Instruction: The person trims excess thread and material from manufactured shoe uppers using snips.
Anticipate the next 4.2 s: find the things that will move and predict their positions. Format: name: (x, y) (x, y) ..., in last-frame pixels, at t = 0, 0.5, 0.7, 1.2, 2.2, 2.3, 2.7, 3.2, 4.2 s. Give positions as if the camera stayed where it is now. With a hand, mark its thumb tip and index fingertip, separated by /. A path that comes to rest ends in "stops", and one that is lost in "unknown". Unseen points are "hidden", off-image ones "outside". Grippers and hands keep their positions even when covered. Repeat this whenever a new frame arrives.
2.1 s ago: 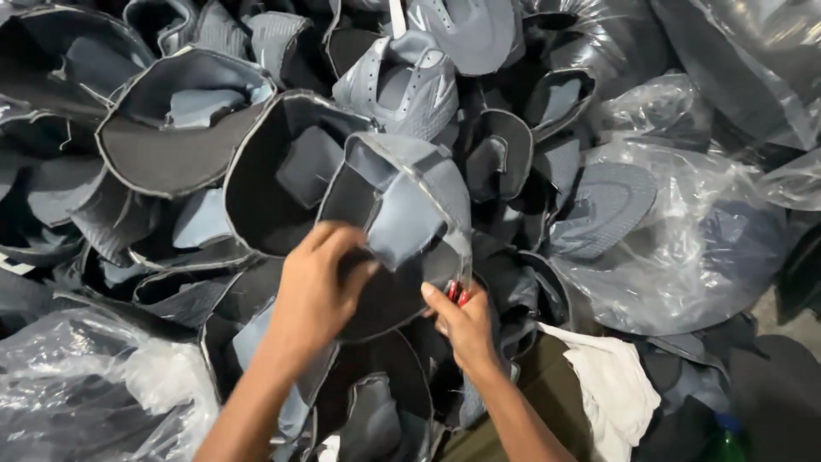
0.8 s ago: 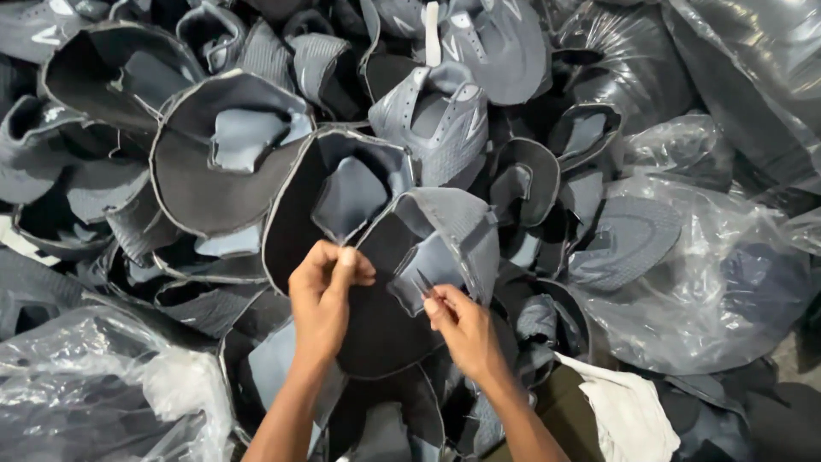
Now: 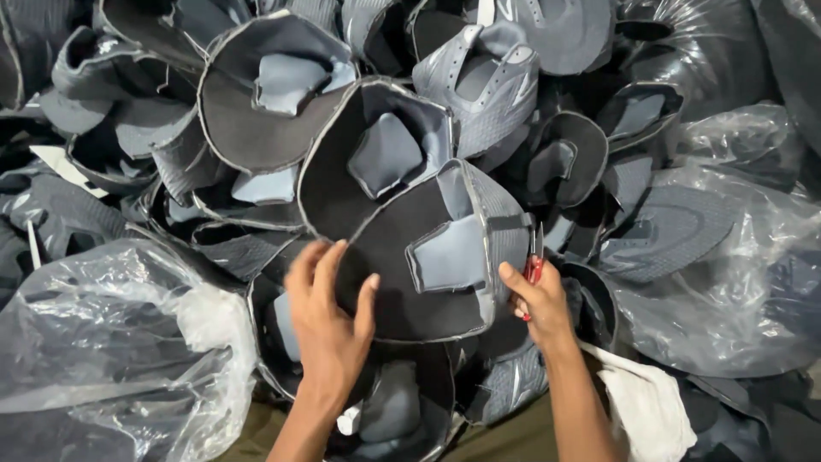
grey knit shoe upper: (430, 257) (433, 241) (431, 243) (435, 239) (429, 231) (427, 232) (428, 229) (436, 246) (443, 317)
red-handled thread snips: (535, 261) (534, 257) (533, 260) (448, 276) (429, 272) (424, 274) (424, 270) (449, 289) hidden
left hand: (376, 278)/(356, 255) (414, 263)/(390, 230) (411, 252)/(393, 228) (402, 242)/(397, 240) (391, 247)/(389, 253) (391, 247)/(390, 253) (391, 250)/(393, 253) (367, 246)/(372, 250) (310, 310)/(365, 303)
right hand: (501, 271)/(515, 274) (519, 266)/(524, 255) (528, 266)/(537, 252) (454, 294)/(444, 266) (416, 276)/(428, 265) (414, 278)/(427, 264) (415, 277)/(429, 263) (438, 290)/(448, 273) (512, 368)/(501, 343)

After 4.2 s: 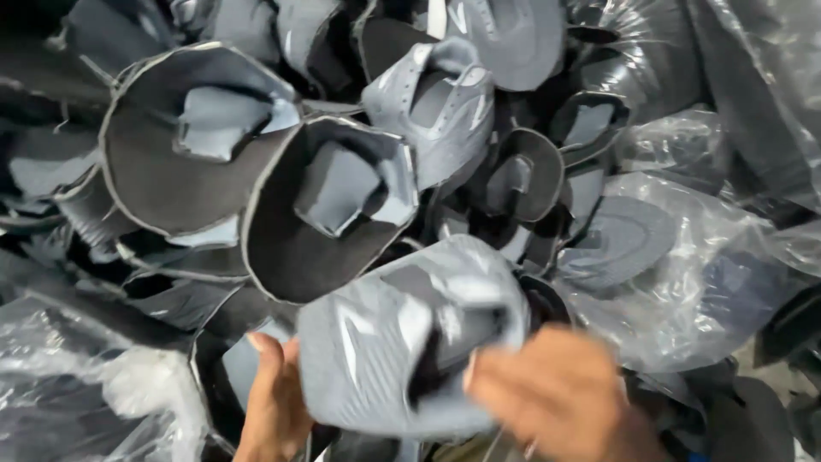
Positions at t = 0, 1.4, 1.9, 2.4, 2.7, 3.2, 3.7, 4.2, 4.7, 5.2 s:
grey knit shoe upper: (410, 336) (406, 339) (405, 342) (404, 346) (404, 349) (402, 340) (409, 354) (405, 356) (400, 353) (396, 354)
red-handled thread snips: hidden (447, 328) (445, 348) (425, 319) (418, 318) (473, 311) (468, 321) (476, 324) (453, 360) (428, 337)
left hand: (264, 334)/(326, 320) (411, 330)/(372, 295) (402, 327)/(364, 295) (407, 351)/(381, 299) (407, 360)/(385, 303) (403, 360)/(389, 321) (413, 367)/(420, 338) (420, 335)/(412, 331) (407, 312)/(393, 313) (409, 315)/(396, 315)
right hand: (486, 393)/(475, 370) (448, 338)/(445, 328) (443, 341)/(438, 342) (417, 331)/(440, 324) (410, 330)/(433, 320) (450, 327)/(462, 321) (451, 332)/(456, 322) (460, 334)/(466, 323) (442, 363)/(454, 359) (419, 344)/(444, 345)

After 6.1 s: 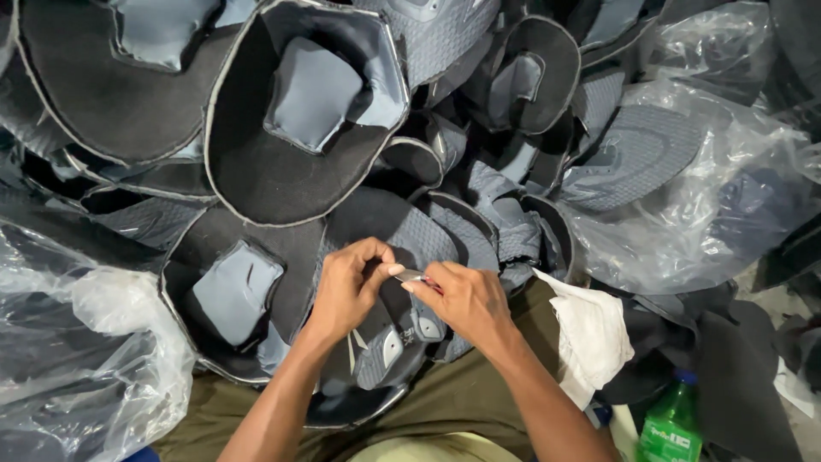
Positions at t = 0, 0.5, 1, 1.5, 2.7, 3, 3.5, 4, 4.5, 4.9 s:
grey knit shoe upper: (389, 289) (382, 290) (379, 292) (388, 306) (247, 88) (268, 132) (268, 147) (255, 143) (265, 179) (366, 146)
red-handled thread snips: (419, 278) (413, 273) (443, 266) (460, 260) (437, 225) (429, 213) (320, 195) (421, 207) (416, 200) (501, 216)
left hand: (395, 265)/(386, 264) (388, 262)/(380, 264) (276, 288)/(243, 267) (335, 230)/(329, 220) (223, 154)/(214, 128) (229, 184)/(213, 159) (207, 194)/(216, 173) (182, 189)/(194, 169) (176, 206)/(170, 168) (136, 217)/(153, 189)
right hand: (407, 287)/(434, 285) (405, 285)/(428, 281) (427, 275)/(447, 265) (434, 269)/(452, 243) (518, 287)/(518, 278) (399, 220)/(404, 198) (302, 206)/(316, 171) (382, 226)/(382, 205) (396, 210)/(377, 216) (441, 224)/(471, 232)

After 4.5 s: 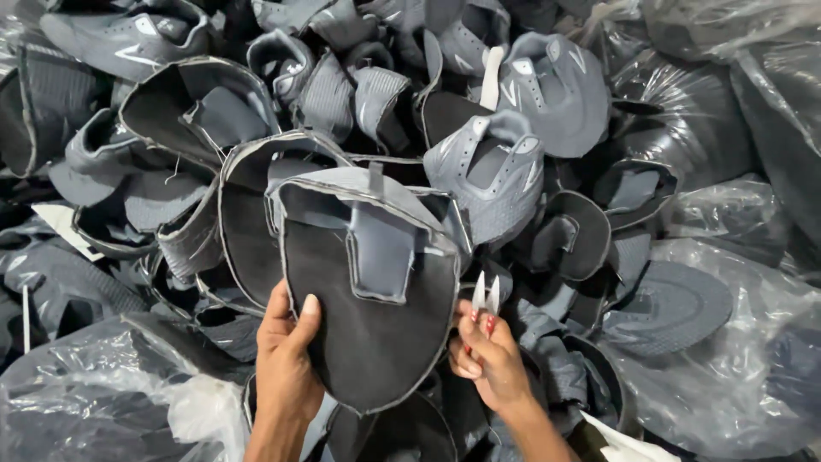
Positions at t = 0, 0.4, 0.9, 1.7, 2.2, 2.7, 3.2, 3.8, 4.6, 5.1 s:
grey knit shoe upper: (369, 285) (441, 265) (411, 258) (403, 286) (397, 279) (398, 274) (403, 281) (398, 292) (396, 278) (399, 299)
red-handled thread snips: (484, 312) (555, 332) (598, 332) (505, 337) (411, 311) (358, 288) (474, 275) (539, 268) (445, 296) (538, 276)
left hand: (314, 299)/(314, 272) (322, 304)/(328, 287) (363, 330)/(372, 294) (369, 332)/(357, 303) (311, 281)/(312, 278) (290, 285)/(296, 296) (345, 280)/(322, 269) (318, 336)/(331, 305) (382, 375)/(386, 345) (371, 392)/(371, 345)
right hand: (467, 318)/(449, 322) (503, 334)/(529, 344) (541, 345)/(543, 317) (467, 360)/(481, 323) (393, 319)/(411, 288) (344, 299)/(361, 281) (457, 272)/(469, 264) (498, 293)/(497, 259) (430, 309)/(461, 301) (503, 278)/(516, 266)

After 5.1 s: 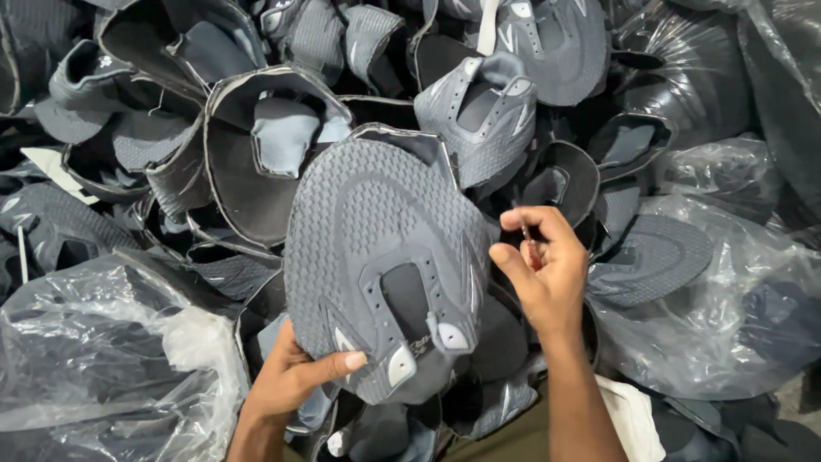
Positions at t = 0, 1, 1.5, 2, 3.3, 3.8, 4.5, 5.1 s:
grey knit shoe upper: (387, 267) (406, 293) (374, 266) (336, 282) (338, 283) (363, 273) stops
red-handled thread snips: (530, 244) (540, 169) (450, 159) (440, 191) (428, 220) (456, 238) (464, 248) (459, 252)
left hand: (358, 359)/(358, 313) (358, 381)/(366, 343) (335, 241)/(308, 213) (403, 228)/(393, 208) (379, 220)/(368, 230) (287, 228)/(269, 198) (297, 200)/(289, 216) (308, 213)/(304, 211)
right hand: (494, 246)/(507, 233) (494, 173)/(489, 187) (419, 160)/(417, 175) (410, 192)/(412, 201) (406, 226)/(431, 231) (421, 253)/(429, 230) (430, 262)/(440, 241) (428, 262)/(439, 239)

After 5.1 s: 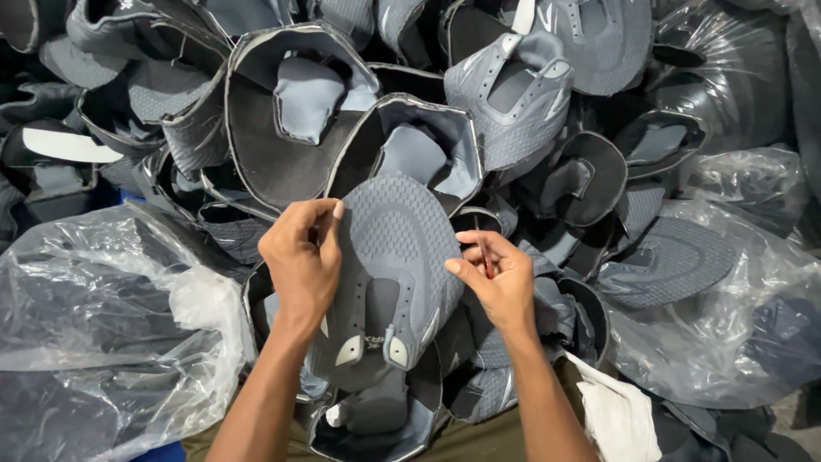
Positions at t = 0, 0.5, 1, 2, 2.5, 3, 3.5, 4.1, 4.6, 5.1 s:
grey knit shoe upper: (387, 276) (379, 274) (375, 279) (371, 277) (370, 295) (388, 288) (377, 252) (388, 256) (377, 239) (406, 217)
red-handled thread snips: (485, 255) (401, 231) (375, 223) (376, 214) (470, 247) (483, 214) (508, 224) (515, 225) (521, 232) (530, 238)
left hand: (337, 207)/(332, 205) (321, 208)/(318, 205) (315, 228)/(321, 210) (314, 230)/(324, 211) (261, 198)/(260, 201) (338, 326)/(341, 304) (301, 285)/(315, 260) (313, 284)/(333, 245) (316, 321)/(326, 274) (353, 317)/(359, 300)
right hand: (452, 263)/(465, 240) (388, 244)/(403, 210) (362, 231)/(379, 205) (366, 221)/(380, 208) (436, 258)/(446, 227) (442, 242)/(447, 232) (474, 255)/(479, 249) (512, 235)/(486, 236) (499, 266)/(494, 232) (505, 254)/(487, 238)

